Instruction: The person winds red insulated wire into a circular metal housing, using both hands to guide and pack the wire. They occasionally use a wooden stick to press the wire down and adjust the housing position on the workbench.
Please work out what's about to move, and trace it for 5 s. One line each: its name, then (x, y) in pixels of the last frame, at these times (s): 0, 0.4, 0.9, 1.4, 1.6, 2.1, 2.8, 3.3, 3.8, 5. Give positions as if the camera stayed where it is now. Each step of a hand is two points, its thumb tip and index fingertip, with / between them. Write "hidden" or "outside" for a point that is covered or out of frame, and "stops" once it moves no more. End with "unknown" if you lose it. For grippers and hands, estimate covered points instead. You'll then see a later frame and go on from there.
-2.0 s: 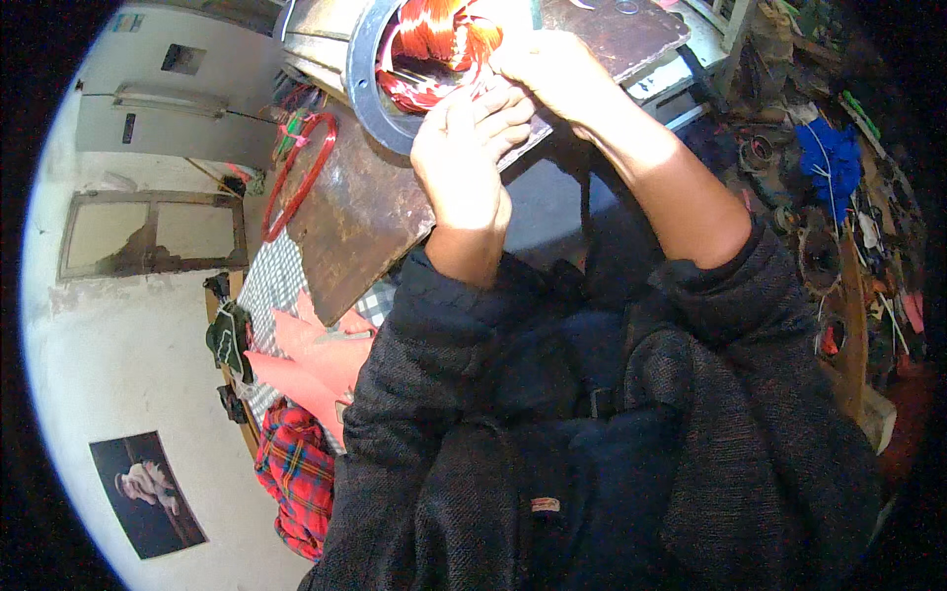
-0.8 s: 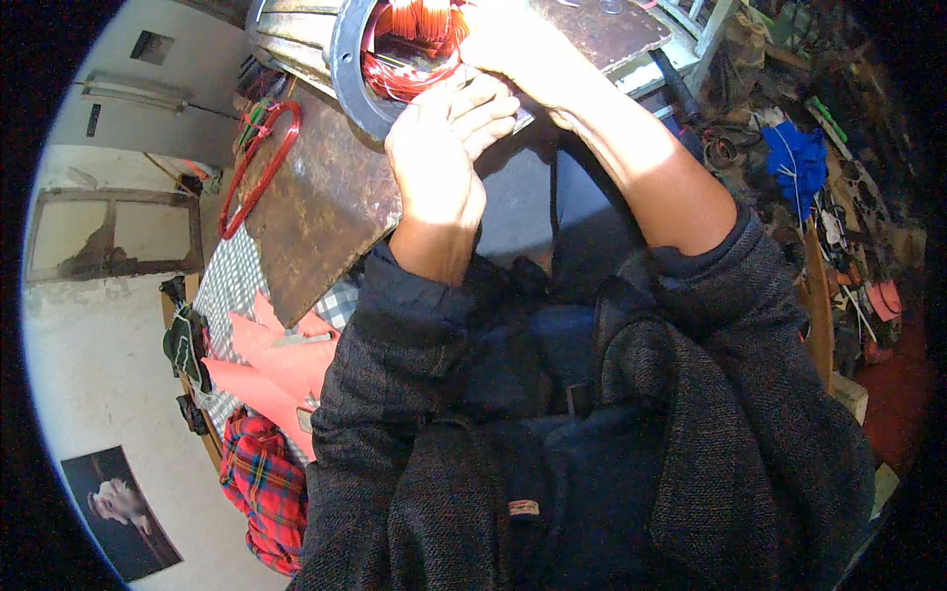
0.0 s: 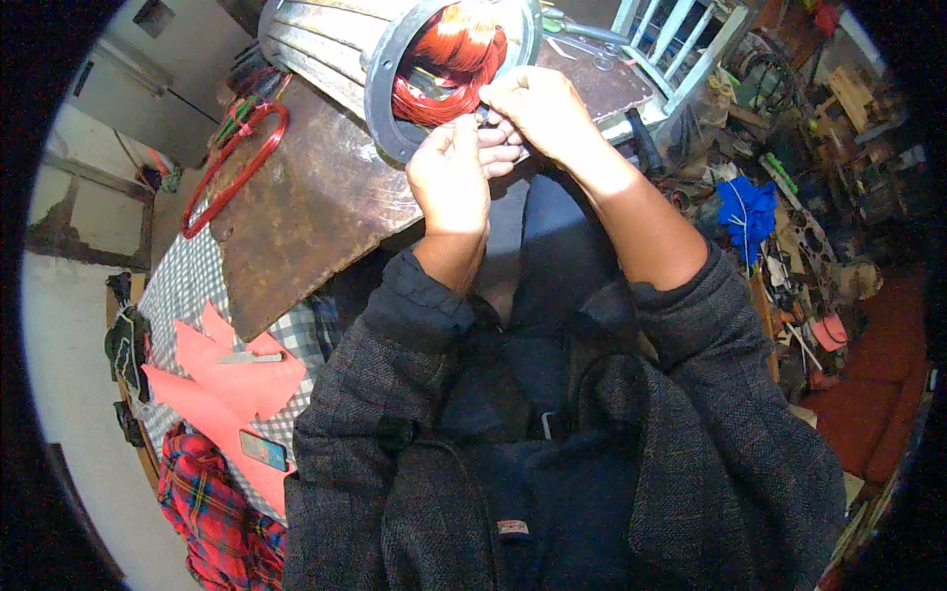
left hand: (465, 114)/(484, 121) (467, 113)/(487, 119) (453, 109)/(487, 121) (479, 182)/(468, 173) (442, 202)/(438, 188) (419, 244)/(411, 218) (406, 258)/(397, 239) (418, 173)/(436, 115) (408, 149)/(431, 96) (433, 153)/(449, 103)
right hand: (485, 93)/(494, 108) (494, 76)/(500, 90) (467, 86)/(487, 100) (441, 125)/(437, 94) (427, 124)/(418, 88) (401, 98)/(399, 74) (390, 92)/(390, 76) (483, 117)/(464, 94) (474, 115)/(469, 99) (471, 114)/(471, 97)

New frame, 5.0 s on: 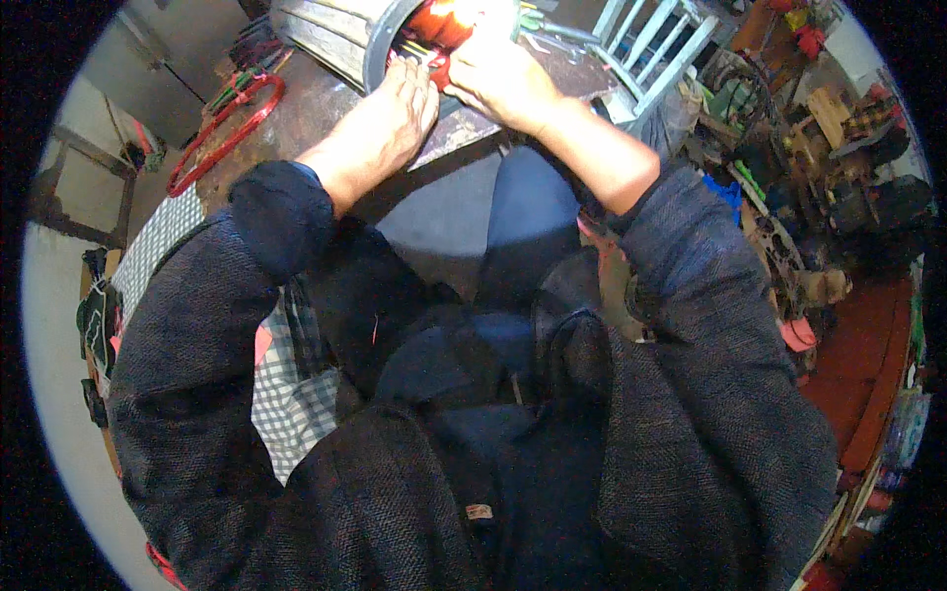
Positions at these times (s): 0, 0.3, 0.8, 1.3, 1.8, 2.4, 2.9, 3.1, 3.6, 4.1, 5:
left hand: (413, 122)/(433, 79) (426, 124)/(441, 82) (421, 129)/(443, 83) (427, 131)/(442, 85) (446, 119)/(457, 70) (464, 118)/(455, 66) (487, 148)/(459, 61) (486, 146)/(462, 61) (493, 172)/(481, 90) (498, 94)/(444, 42) (496, 106)/(451, 49)
right hand: (450, 90)/(452, 75) (465, 80)/(468, 71) (463, 79)/(446, 61) (469, 79)/(456, 62) (473, 69)/(472, 62) (499, 55)/(515, 25) (451, 51)/(498, 24) (460, 54)/(501, 24) (596, 79)/(594, 72) (612, 122)/(625, 116) (602, 31)/(604, 22)

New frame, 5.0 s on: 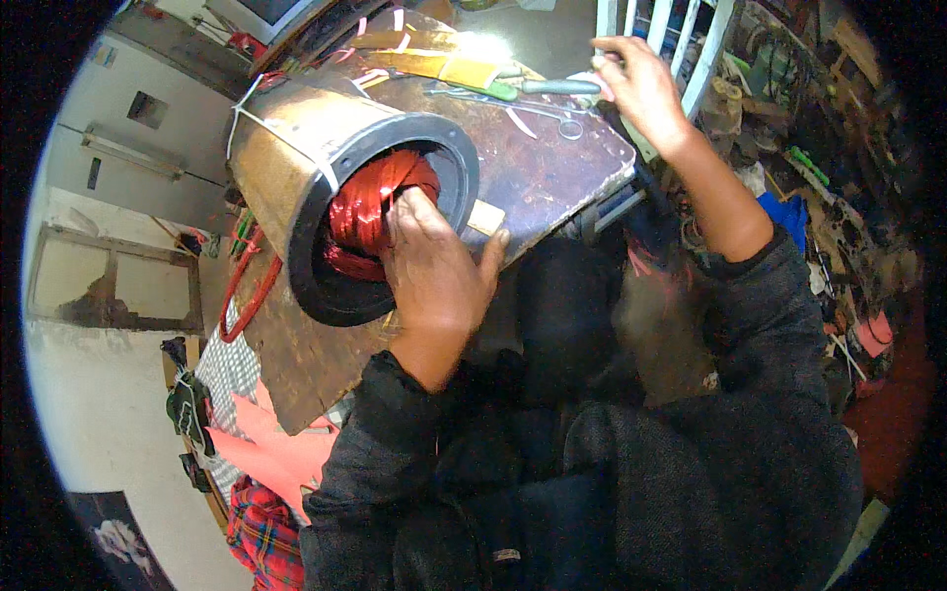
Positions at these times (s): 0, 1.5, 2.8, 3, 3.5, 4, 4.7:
round metal motor housing with red wire windings: (352, 189) (333, 224) stops
flat wooden stick: hidden (691, 292) (568, 310) (551, 323) (541, 318) (547, 318) (504, 325)
hammer with dark blue handle: (651, 188) (651, 188) (752, 263) (665, 287) (483, 260) (469, 304) (485, 407)
left hand: (490, 233)/(412, 188) (617, 376)/(620, 347) (622, 391)/(633, 378) (590, 367)/(610, 361) (537, 319)/(572, 323) (546, 315)/(600, 322) (526, 343)/(561, 308)
right hand: (596, 64)/(596, 47) (674, 206)/(682, 186) (734, 251)/(728, 226) (653, 305)/(659, 269) (480, 287)/(511, 246) (488, 325)/(498, 272) (504, 442)/(506, 387)

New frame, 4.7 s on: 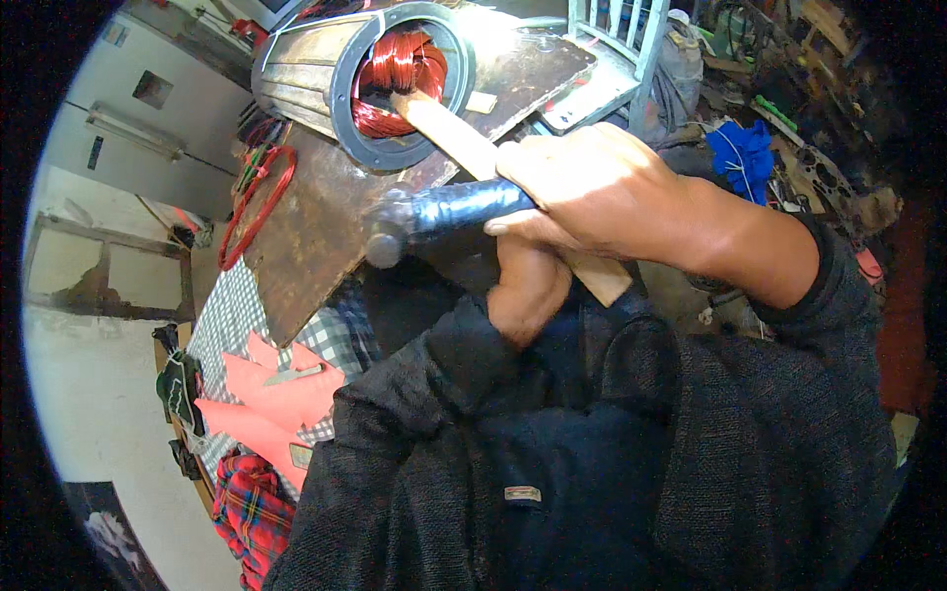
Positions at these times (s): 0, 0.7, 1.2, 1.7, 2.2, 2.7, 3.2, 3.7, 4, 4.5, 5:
flat wooden stick: (500, 180) (525, 182) (496, 211) (466, 236) (438, 256) (444, 263) (478, 256) (494, 227) (500, 219) (509, 195) (556, 152)
hammer with dark blue handle: (488, 202) (480, 88) (504, 128) (484, 151) (505, 155) (486, 169) (454, 143) (453, 121) (444, 115) (458, 96) (670, 103)
left hand: (521, 190)/(549, 167) (507, 180)/(559, 180) (497, 203)/(540, 216) (470, 213)/(500, 240) (440, 224)/(461, 258) (444, 222)/(466, 262) (470, 223)/(513, 245) (490, 215)/(533, 227) (492, 205)/(537, 216) (514, 196)/(554, 201) (627, 259)/(631, 250)
right hand: (509, 231)/(507, 167) (486, 113)/(505, 82) (495, 136)/(520, 128) (473, 151)/(491, 177) (489, 136)/(492, 169) (483, 120)/(478, 152) (440, 154)/(461, 170) (454, 149)/(479, 119) (457, 139)/(482, 108) (468, 116)/(494, 86) (650, 97)/(664, 110)

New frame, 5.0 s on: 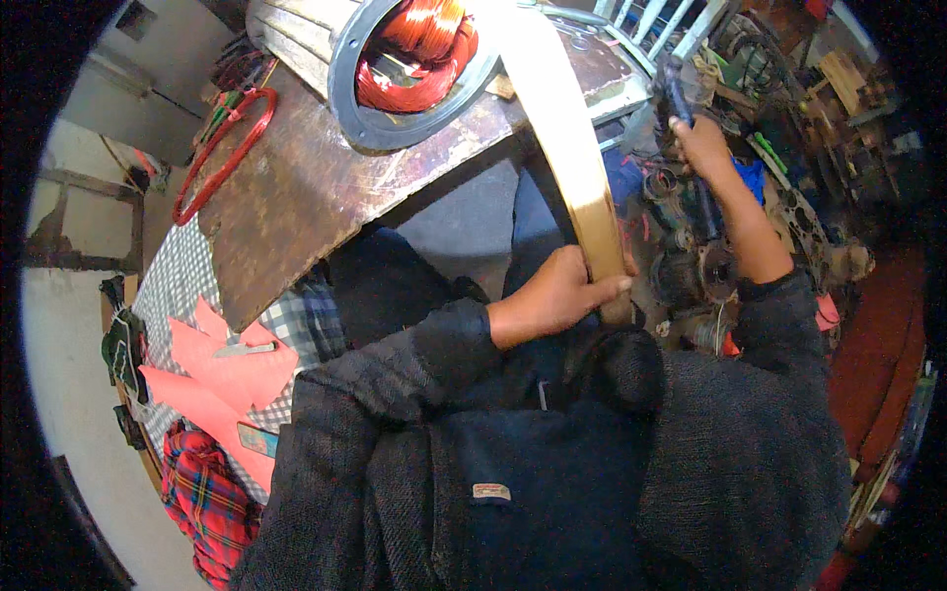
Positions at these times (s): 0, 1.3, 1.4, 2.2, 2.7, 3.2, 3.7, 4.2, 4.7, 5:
round metal motor housing with red wire windings: (373, 56) (373, 56) (373, 56) (373, 56) (380, 43) (378, 37) (374, 45) (381, 49) (381, 66) (381, 73)
flat wooden stick: (573, 160) (511, 165) (499, 156) (557, 109) (567, 71) (609, 39) (597, 35) (561, 62) (519, 69) (509, 59)
hammer with dark blue handle: (687, 130) (621, 119) stops
left hand: (626, 285)/(628, 275) (380, 140)/(305, 105) (373, 102)/(284, 81) (415, 115)/(361, 79) (398, 138)/(419, 90) (426, 125)/(437, 78) (446, 191)/(456, 142) (397, 98)/(307, 76) (363, 93)/(314, 78) (343, 89)/(318, 91)
right hand: (666, 118)/(675, 132) (582, 204)/(571, 161) (571, 198)/(562, 159) (600, 124)/(607, 110) (605, 83)/(618, 76) (626, 55)/(657, 47) (652, 59)/(665, 48) (596, 70)/(615, 89) (550, 68)/(563, 91) (537, 70)/(556, 88)

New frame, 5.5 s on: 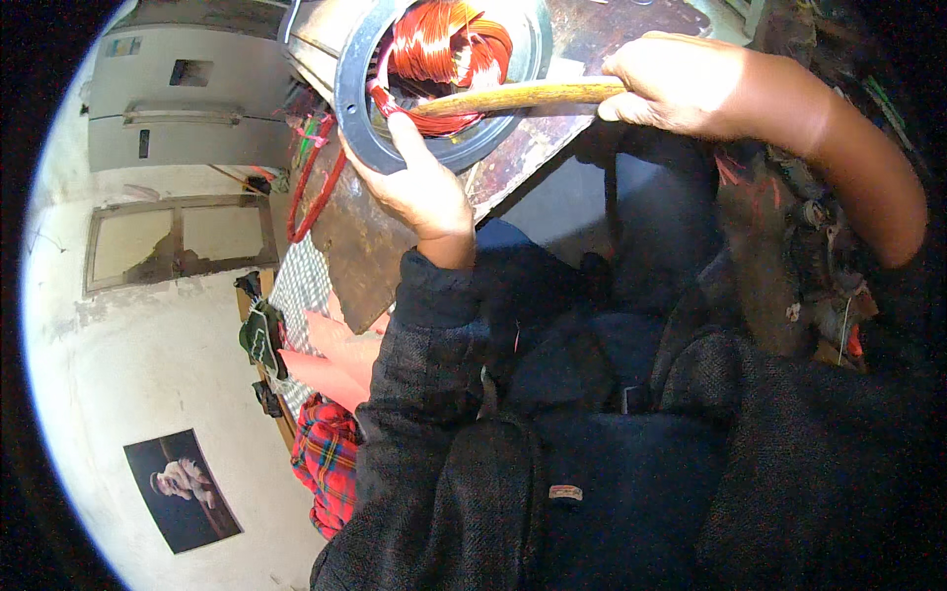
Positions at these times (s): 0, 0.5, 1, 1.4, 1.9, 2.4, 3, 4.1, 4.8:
round metal motor housing with red wire windings: (419, 74) (415, 72) (416, 85) (419, 86) (414, 68) (414, 60) (406, 52) (410, 50) (409, 60)
flat wooden stick: (584, 92) (606, 161) (573, 130) (623, 134) (700, 60) (581, 9) (600, 87) stops
left hand: (400, 113)/(352, 110) (383, 106)/(347, 105) (378, 104)/(345, 105) (467, 193)/(436, 133) (485, 139)/(470, 101) (469, 109)/(456, 100) (498, 102)/(464, 115) (510, 89)/(476, 103) (482, 111)/(458, 84)
right hand: (626, 110)/(633, 81) (678, 196)/(684, 182) (625, 158)/(629, 137) (690, 155)/(686, 130) (790, 96)/(793, 78) (606, 21)/outside (499, 67)/(526, 75) (541, 85)/(523, 45) (519, 85)/(488, 65)

